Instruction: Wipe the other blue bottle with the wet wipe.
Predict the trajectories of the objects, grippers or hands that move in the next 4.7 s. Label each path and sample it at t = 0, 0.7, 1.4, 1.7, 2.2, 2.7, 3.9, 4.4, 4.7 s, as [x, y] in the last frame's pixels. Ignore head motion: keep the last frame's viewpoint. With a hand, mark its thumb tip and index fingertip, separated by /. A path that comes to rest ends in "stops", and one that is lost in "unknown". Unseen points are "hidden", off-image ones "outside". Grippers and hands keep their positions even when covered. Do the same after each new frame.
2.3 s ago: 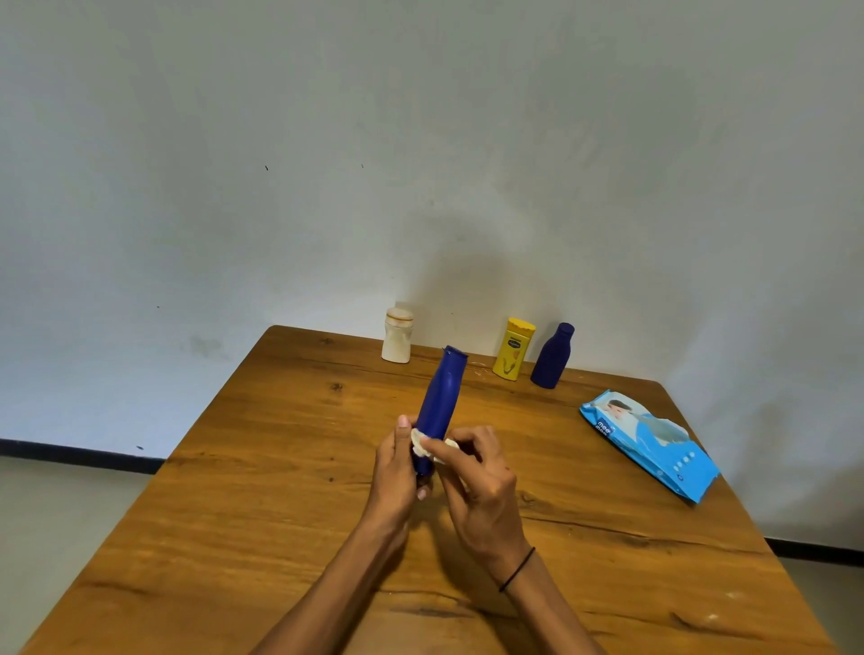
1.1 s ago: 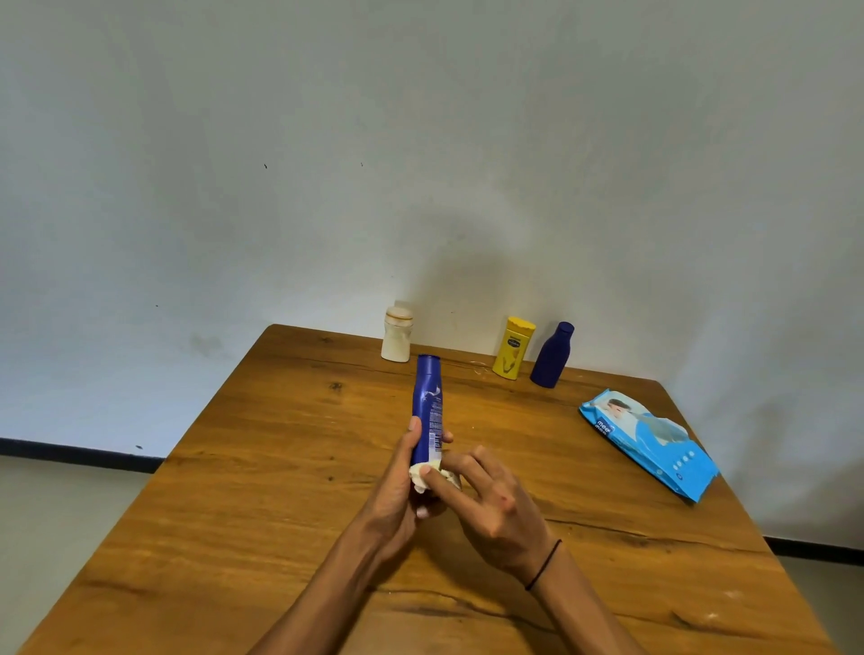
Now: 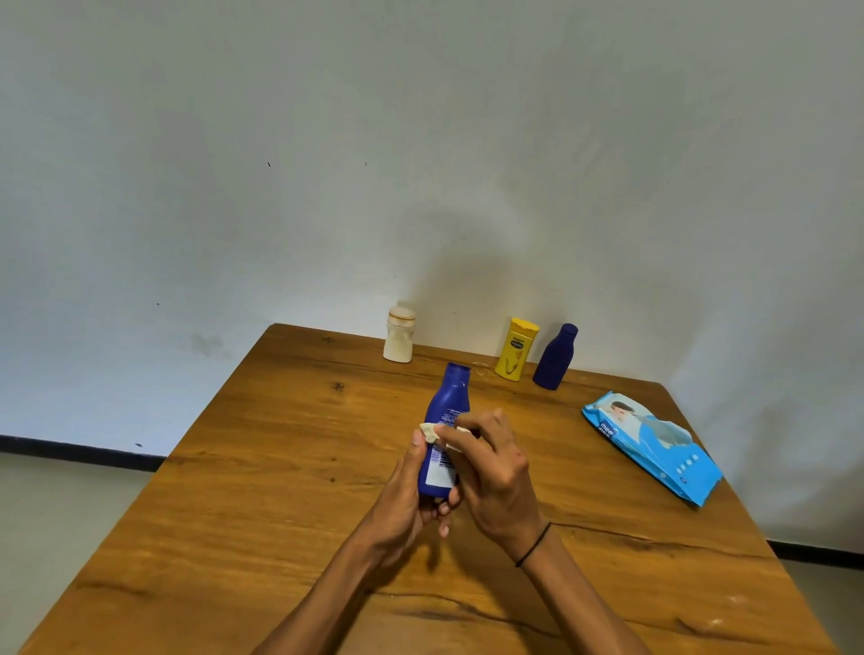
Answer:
dark blue lotion bottle: [445, 427] [442, 439] [462, 490] [458, 475] [435, 436] [430, 424] [446, 423] [446, 434] [448, 432]
white wet wipe: [433, 432] [479, 401] [496, 449] [483, 436] [463, 421] [429, 446] [428, 438] [442, 409] [445, 417]
left hand: [421, 434]/[459, 454] [418, 436]/[469, 444] [445, 467]/[461, 490] [440, 451]/[455, 475] [407, 436]/[444, 451] [405, 432]/[448, 447] [405, 430]/[459, 431] [432, 441]/[461, 450] [433, 440]/[455, 437]
right hand: [450, 440]/[445, 419] [474, 393]/[466, 398] [490, 437]/[475, 437] [486, 444]/[472, 424] [475, 432]/[471, 406] [440, 456]/[435, 436] [444, 449]/[438, 425] [452, 422]/[452, 397] [453, 431]/[455, 404]

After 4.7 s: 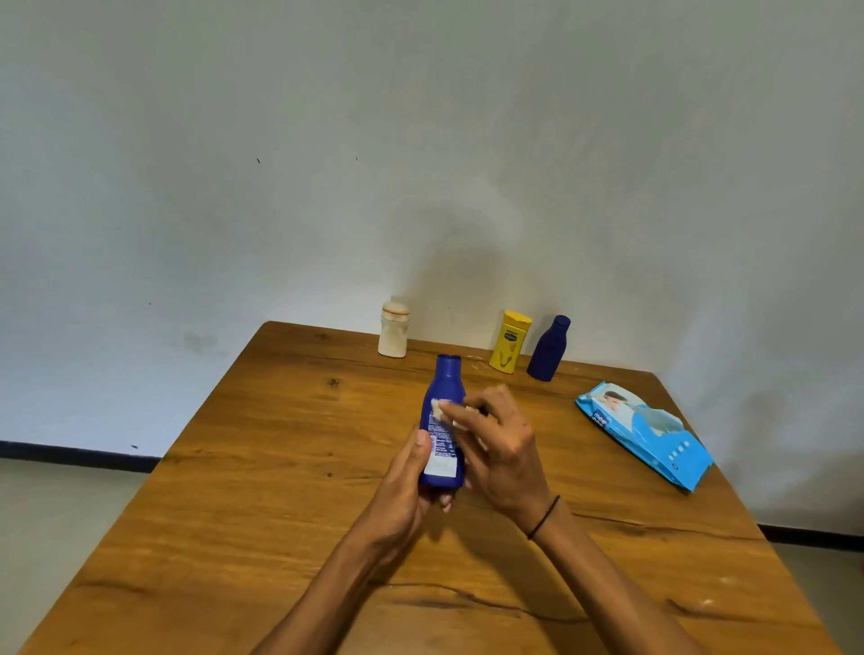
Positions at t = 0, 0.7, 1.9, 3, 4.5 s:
dark blue lotion bottle: [444, 424] [427, 418] [436, 439] [430, 438] [402, 424]
white wet wipe: [440, 409] [417, 412] [435, 365] [442, 389] [416, 477]
left hand: [429, 432]/[451, 429] [413, 414]/[436, 412] [422, 424]/[455, 443] [409, 428]/[447, 435] [388, 416]/[420, 423]
right hand: [449, 423]/[451, 397] [434, 423]/[427, 401] [450, 381]/[448, 361] [457, 399]/[449, 383] [424, 469]/[418, 462]

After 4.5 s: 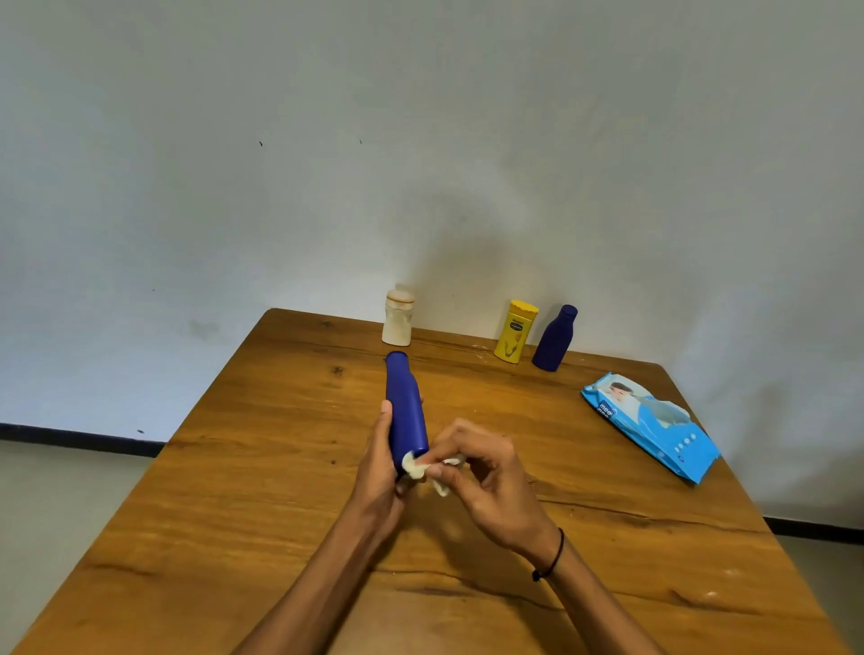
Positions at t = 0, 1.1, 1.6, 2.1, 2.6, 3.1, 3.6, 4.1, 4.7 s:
dark blue lotion bottle: [406, 413] [409, 412] [425, 419] [419, 407] [436, 413] [432, 415] [431, 424] [424, 413] [414, 415]
white wet wipe: [420, 467] [412, 454] [418, 385] [417, 428] [439, 357] [437, 368] [436, 393] [401, 469] [406, 445]
left hand: [392, 406]/[424, 413] [393, 407]/[433, 413] [373, 408]/[423, 387] [412, 405]/[437, 403] [446, 426]/[431, 387] [441, 425]/[433, 386] [439, 430]/[436, 389] [370, 408]/[416, 394] [370, 404]/[426, 404]
right hand: [427, 459]/[422, 452] [425, 453]/[417, 447] [427, 402]/[423, 387] [425, 442]/[419, 428] [443, 376]/[449, 358] [448, 387]/[445, 373] [446, 408]/[442, 398] [411, 483]/[402, 475] [423, 445]/[413, 445]

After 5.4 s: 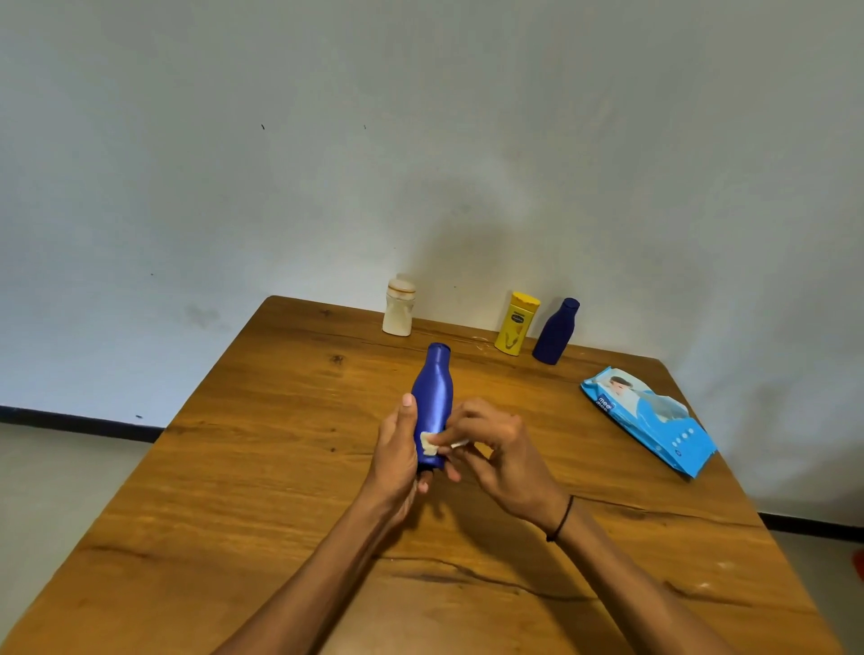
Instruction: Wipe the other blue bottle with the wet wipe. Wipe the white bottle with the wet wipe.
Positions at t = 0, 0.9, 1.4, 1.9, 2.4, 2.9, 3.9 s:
dark blue lotion bottle: [433, 405] [450, 422] [447, 442] [427, 407] [439, 389] [452, 334] [452, 309]
white wet wipe: [432, 443] [447, 371] [469, 404] [471, 370] [465, 375] [471, 326] [471, 310]
left hand: [414, 399]/[438, 415] [446, 415]/[460, 405] [445, 427]/[457, 428] [421, 403]/[433, 394] [438, 394]/[441, 377] [447, 374]/[435, 340] [428, 379]/[401, 345]
right hand: [446, 445]/[435, 433] [457, 381]/[450, 371] [462, 392]/[456, 398] [474, 362]/[471, 363] [434, 380]/[439, 365] [446, 333]/[459, 321] [451, 311]/[476, 290]

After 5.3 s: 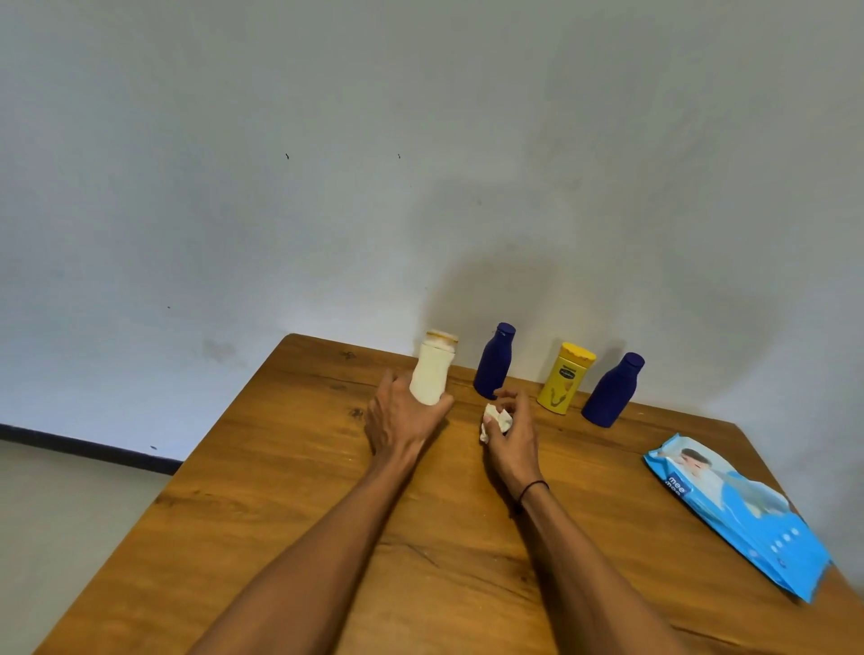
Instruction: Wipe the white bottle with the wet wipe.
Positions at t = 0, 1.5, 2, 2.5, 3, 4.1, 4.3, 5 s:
white wet wipe: [494, 421] [486, 498] [472, 422] [443, 446] [449, 433] [445, 435] [423, 486] [448, 438]
white bottle: [432, 369] [425, 484] [431, 498] [434, 488] [437, 495] [447, 504] [442, 508] [452, 512]
left hand: [454, 396]/[412, 379] [402, 478]/[445, 477] [407, 484]/[468, 499] [413, 480]/[460, 492] [411, 486]/[459, 495] [424, 494]/[466, 501] [420, 496]/[462, 496] [424, 500]/[470, 513]
right hand: [486, 415]/[492, 396] [473, 500]/[487, 471] [492, 440]/[484, 419] [447, 482]/[444, 451] [462, 484]/[454, 438] [450, 511]/[446, 445] [441, 552]/[423, 490] [452, 512]/[449, 443]

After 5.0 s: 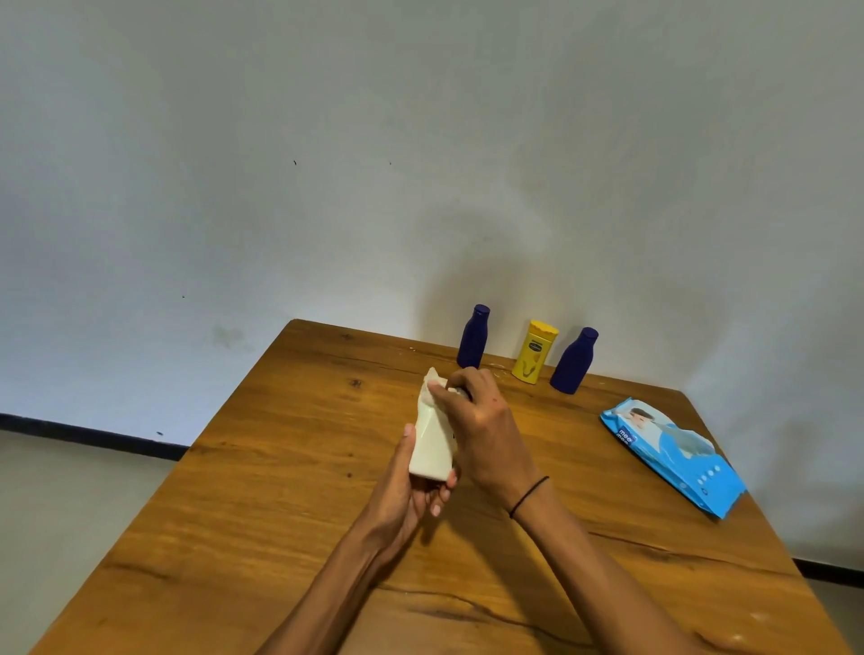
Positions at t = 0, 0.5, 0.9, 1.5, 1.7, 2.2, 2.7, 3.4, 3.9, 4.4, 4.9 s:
white wet wipe: [432, 385] [414, 429] [403, 451] [412, 464] [429, 408] [444, 427] [457, 424] [451, 407] [450, 402] [438, 394] [427, 384]
white bottle: [435, 431] [430, 424] [423, 420] [420, 420] [426, 424] [424, 422] [427, 428] [423, 426] [430, 427] [426, 432] [428, 434]
left hand: [414, 430]/[450, 447] [400, 426]/[444, 435] [386, 419]/[441, 431] [399, 422]/[440, 430] [405, 426]/[446, 435] [403, 421]/[435, 427] [456, 451]/[424, 427] [463, 450]/[439, 424] [460, 447]/[446, 417] [452, 455]/[442, 420] [452, 458]/[435, 416]
right hand: [436, 443]/[433, 387] [425, 475]/[414, 431] [422, 479]/[400, 451] [428, 482]/[404, 458] [446, 446]/[429, 410] [410, 460]/[446, 411] [461, 434]/[464, 416] [470, 402]/[473, 388] [448, 424]/[452, 397] [430, 447]/[432, 398] [431, 443]/[431, 391]

